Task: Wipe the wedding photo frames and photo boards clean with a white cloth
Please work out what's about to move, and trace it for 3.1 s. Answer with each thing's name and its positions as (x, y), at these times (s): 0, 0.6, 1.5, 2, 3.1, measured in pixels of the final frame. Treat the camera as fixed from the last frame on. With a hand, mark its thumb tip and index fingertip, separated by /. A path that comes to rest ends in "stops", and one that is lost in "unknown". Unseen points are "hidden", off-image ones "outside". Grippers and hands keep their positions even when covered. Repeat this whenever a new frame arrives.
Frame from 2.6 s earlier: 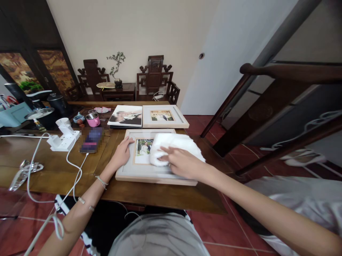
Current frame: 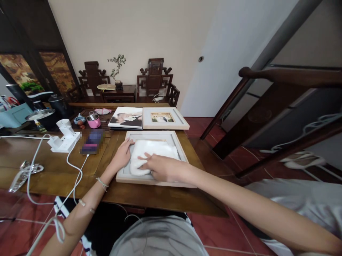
white fluffy cloth: (153, 155) (147, 138) (161, 161) (166, 136) (179, 145)
left hand: (128, 150)/(135, 144) (130, 141)/(130, 133) (135, 146)/(134, 140) (134, 149)/(136, 142) (129, 149)/(135, 140)
right hand: (154, 171)/(138, 169) (142, 153)/(132, 151) (162, 177)/(150, 182) (160, 150)/(149, 144) (178, 161)/(162, 155)

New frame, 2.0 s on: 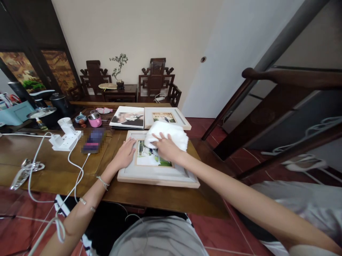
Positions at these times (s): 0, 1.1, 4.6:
white fluffy cloth: (167, 136) (180, 146) (169, 163)
light wooden frame with garden wedding photo: (155, 155) (155, 155) (166, 114)
left hand: (135, 148)/(137, 142) (130, 148)/(136, 140) (149, 111)/(147, 110)
right hand: (161, 150)/(150, 144) (179, 161)/(163, 155) (186, 116)/(187, 119)

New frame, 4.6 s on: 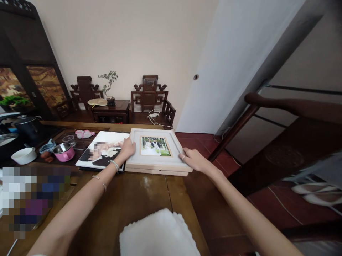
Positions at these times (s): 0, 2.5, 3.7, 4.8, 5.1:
white fluffy cloth: (158, 236) outside (173, 220) (176, 219) (174, 230)
white photo board with close-up of bride and groom: (106, 150) hidden outside outside outside

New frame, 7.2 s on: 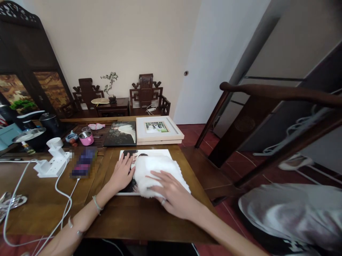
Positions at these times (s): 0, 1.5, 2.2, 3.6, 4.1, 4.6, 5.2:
white fluffy cloth: (159, 176) (159, 166) (153, 171) (157, 169) (156, 157) (149, 162) (153, 183)
left hand: (135, 166)/(134, 156) (129, 168)/(130, 159) stops
right hand: (159, 196)/(147, 191) (156, 181)/(147, 179) (154, 191)/(144, 189) (157, 187)/(146, 183) (152, 173)/(145, 170) (144, 178)/(137, 175) (152, 205)/(139, 204)

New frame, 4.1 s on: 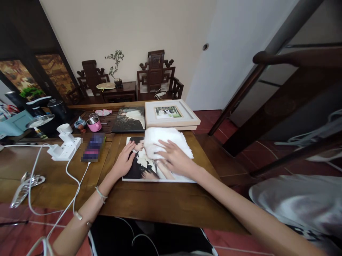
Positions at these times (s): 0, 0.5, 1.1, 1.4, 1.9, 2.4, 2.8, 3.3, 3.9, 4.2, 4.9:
white fluffy cloth: (167, 144) (159, 149) (163, 170) (159, 139) (164, 184) (174, 144) (176, 170) (175, 146) (173, 146) (174, 143) (168, 139)
right hand: (161, 159)/(154, 157) (154, 164)/(146, 161) (163, 191)/(149, 189) (154, 152)/(145, 149) (171, 208)/(154, 205) (172, 156)/(163, 155) (182, 190)/(171, 191) (173, 159)/(166, 159) (171, 157)/(163, 157) (172, 156)/(164, 156) (163, 150)/(157, 149)

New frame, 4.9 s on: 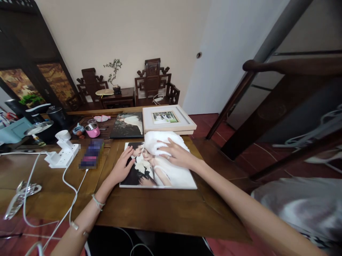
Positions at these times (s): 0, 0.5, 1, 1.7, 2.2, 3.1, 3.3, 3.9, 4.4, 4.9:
white fluffy cloth: (166, 144) (170, 182) (160, 145) (157, 143) (162, 181) (162, 180) (160, 173) (161, 175) (154, 164) (185, 172)
right hand: (162, 155)/(155, 155) (172, 203)/(159, 202) (155, 157)/(147, 154) (151, 155)/(144, 153) (162, 205)/(148, 202) (163, 204)/(151, 203) (163, 194)/(150, 193) (162, 198)/(148, 196) (154, 184)/(143, 183) (185, 192)/(179, 194)

